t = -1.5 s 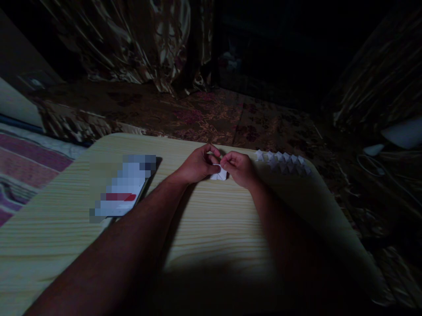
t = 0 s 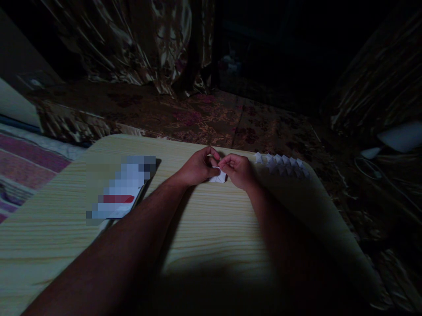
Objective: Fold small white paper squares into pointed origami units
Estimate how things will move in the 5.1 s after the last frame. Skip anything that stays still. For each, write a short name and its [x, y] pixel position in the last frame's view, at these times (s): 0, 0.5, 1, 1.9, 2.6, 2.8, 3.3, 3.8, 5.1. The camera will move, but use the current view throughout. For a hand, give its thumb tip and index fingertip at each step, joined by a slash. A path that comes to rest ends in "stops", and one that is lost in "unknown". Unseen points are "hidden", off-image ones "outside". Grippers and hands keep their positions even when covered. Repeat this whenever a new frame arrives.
small white folded paper: [220, 176] [219, 176] [220, 176] [221, 175] [218, 165] [219, 166] [221, 166] stops
left hand: [222, 173]/[220, 160] [224, 171]/[220, 159] [224, 171]/[221, 159] [223, 173]/[220, 159] [221, 164]/[218, 155] stops

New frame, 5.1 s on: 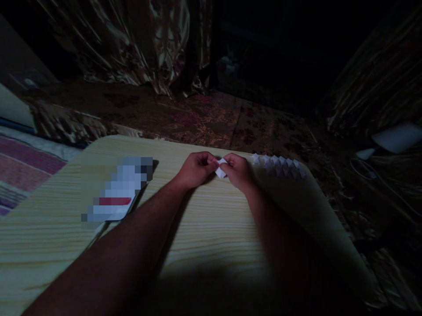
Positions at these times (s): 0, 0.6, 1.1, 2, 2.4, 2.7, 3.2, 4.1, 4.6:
left hand: [220, 164]/[217, 166] [219, 168]/[218, 168] [219, 169]/[218, 169] [217, 164]/[215, 165] [218, 164]/[216, 165] [219, 164]/[217, 164] [218, 163]/[216, 165] [217, 162]/[216, 161] [216, 160]/[216, 157]

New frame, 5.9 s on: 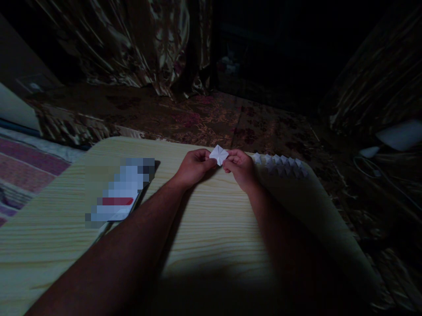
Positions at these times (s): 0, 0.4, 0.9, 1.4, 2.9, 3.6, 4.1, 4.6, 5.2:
right hand: [224, 162]/[226, 156] [225, 160]/[229, 156] [220, 161]/[221, 159] [221, 161]/[221, 161] stops

